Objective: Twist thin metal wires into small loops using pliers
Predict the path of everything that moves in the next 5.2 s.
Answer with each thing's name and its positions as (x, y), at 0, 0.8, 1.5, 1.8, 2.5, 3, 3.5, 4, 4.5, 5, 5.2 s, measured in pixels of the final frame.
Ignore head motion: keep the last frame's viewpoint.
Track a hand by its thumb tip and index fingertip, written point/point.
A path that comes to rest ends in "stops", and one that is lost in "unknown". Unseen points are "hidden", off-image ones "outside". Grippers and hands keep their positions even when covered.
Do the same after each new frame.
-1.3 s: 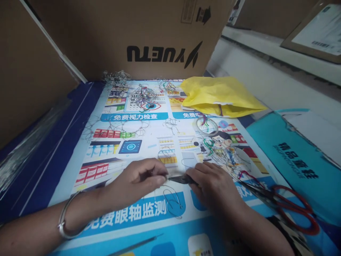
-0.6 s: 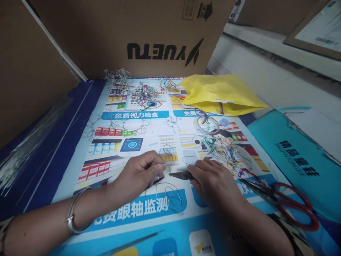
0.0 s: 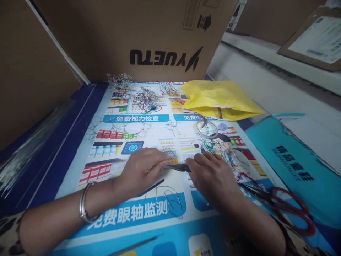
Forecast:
needle-nose pliers with yellow handles: (184, 168) (180, 173) (180, 171) (182, 171) (179, 170) (179, 169) (179, 171) (180, 174) (184, 182) (183, 169) (183, 170)
thin wire piece of linked loops: (169, 161) (167, 156) (167, 157) (168, 156) (167, 156) (166, 155) (165, 156) (165, 161) (166, 168) (167, 158) (167, 159)
left hand: (168, 162)/(169, 164) (158, 149)/(154, 151) (160, 154)/(158, 157) (163, 161)/(169, 164) (159, 163)/(166, 164) (159, 163)/(164, 165) (160, 165)/(163, 166) (158, 166)/(161, 169) (159, 176)/(162, 180) (164, 165)/(162, 174) (164, 168)/(164, 176)
right hand: (192, 167)/(191, 171) (181, 173)/(179, 190) (179, 174)/(181, 190) (181, 174)/(186, 187) (179, 173)/(185, 187) (178, 173)/(185, 186) (177, 174)/(185, 185) (178, 177)/(186, 185) (183, 185)/(192, 192) (182, 173)/(192, 186) (181, 173)/(190, 184)

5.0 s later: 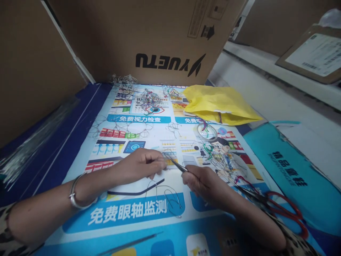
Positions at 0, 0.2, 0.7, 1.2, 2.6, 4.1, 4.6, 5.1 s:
needle-nose pliers with yellow handles: (183, 169) (183, 170) (182, 168) (179, 165) (177, 170) (184, 185) (187, 192) (190, 178)
small thin wire loop: (166, 193) (166, 193) (166, 193) (166, 193) (166, 193) (166, 193) (168, 194) (171, 185)
left hand: (165, 164)/(163, 174) (166, 167)/(164, 175) (163, 157)/(165, 162) (163, 156)/(164, 161) (157, 160)/(154, 166) (159, 175)/(159, 174) (162, 190)/(159, 196) (158, 182)/(156, 187)
right hand: (182, 173)/(191, 187) (181, 173)/(189, 184) (179, 171)/(185, 178) (177, 168)/(181, 173) (176, 173)/(182, 176) (183, 189)/(191, 191) (189, 197)/(197, 198) (186, 184)/(193, 185)

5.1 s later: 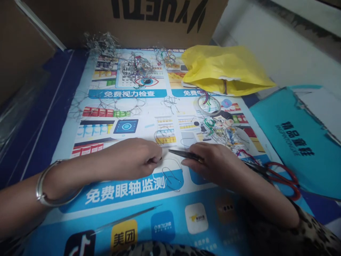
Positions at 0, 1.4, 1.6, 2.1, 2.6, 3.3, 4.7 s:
needle-nose pliers with yellow handles: (189, 155) (186, 120) (183, 122) (186, 119) (182, 122) (180, 125) (178, 130)
thin wire piece of linked loops: (164, 137) (165, 128) (165, 130) (164, 129) (164, 131) (161, 131) (166, 134)
left hand: (154, 161)/(152, 166) (161, 126)/(158, 130) (163, 124)/(160, 128) (160, 126)/(155, 132) (162, 128)/(157, 134) (162, 127)/(161, 128) (163, 128)/(165, 131)
right hand: (185, 161)/(192, 161) (174, 127)/(174, 134) (171, 128)/(170, 134) (175, 123)/(172, 131) (169, 129)/(170, 135) (169, 131)/(166, 137) (164, 138)/(169, 146)

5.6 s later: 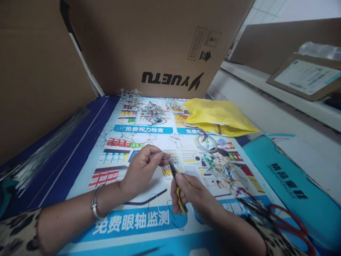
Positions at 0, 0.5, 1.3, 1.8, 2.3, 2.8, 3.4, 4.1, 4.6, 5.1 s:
needle-nose pliers with yellow handles: (175, 174) (175, 174) (177, 172) (176, 174) (177, 174) (177, 176) (178, 174) (177, 174) (176, 174) (239, 148)
thin wire piece of linked loops: (168, 158) (168, 158) (169, 160) (168, 163) (168, 163) (169, 164) (170, 163) (168, 164) (168, 163) (170, 166)
left hand: (163, 153)/(162, 155) (163, 154)/(164, 156) (165, 161)/(170, 161) (166, 165)/(169, 167) (165, 165)/(168, 168) (165, 164)/(167, 171) (163, 166)/(169, 168) (163, 165)/(165, 172) (163, 166)/(165, 172) (167, 168)/(167, 169)
right hand: (176, 173)/(173, 199) (176, 172)/(174, 198) (176, 172)/(179, 190) (175, 176)/(180, 191) (176, 176)/(181, 192) (178, 178)/(182, 193) (178, 174)/(180, 190) (178, 177)/(184, 193) (178, 176)/(181, 191) (232, 149)/(236, 154)

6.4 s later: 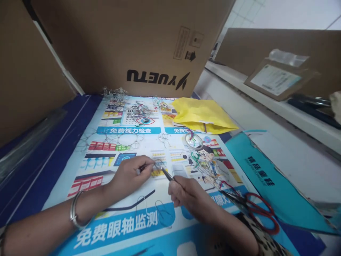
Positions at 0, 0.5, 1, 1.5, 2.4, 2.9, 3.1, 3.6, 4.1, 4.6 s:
left hand: (150, 165)/(153, 168) (151, 169)/(156, 169) (151, 169)/(156, 169) (150, 171)/(152, 175) (150, 167)/(155, 168) (151, 168)/(155, 169) (151, 167)/(155, 169) (150, 168)/(156, 171) (149, 165)/(153, 167) (150, 167)/(155, 169)
right hand: (172, 180)/(173, 195) (167, 180)/(169, 196) (167, 179)/(169, 194) (165, 181)/(171, 194) (165, 180)/(170, 193) (164, 179)/(169, 192) (164, 179)/(168, 191) (162, 183)/(170, 193) (165, 180)/(170, 193) (165, 179)/(170, 193)

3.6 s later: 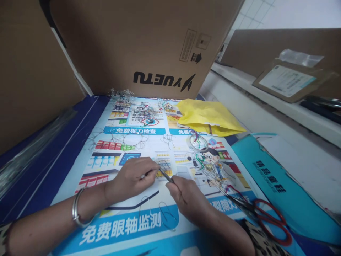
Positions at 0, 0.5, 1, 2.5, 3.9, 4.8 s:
needle-nose pliers with yellow handles: (170, 179) (170, 178) (170, 178) (172, 183) (176, 173) (174, 174)
left hand: (154, 169)/(161, 172) (154, 165)/(158, 168) (155, 167)/(160, 170) (152, 170)/(158, 175) (162, 169)/(166, 171) (158, 164)/(158, 168)
right hand: (166, 184)/(174, 195) (169, 181)/(174, 195) (170, 181)/(174, 195) (169, 186)/(178, 196) (176, 174)/(183, 197) (175, 175)/(179, 201)

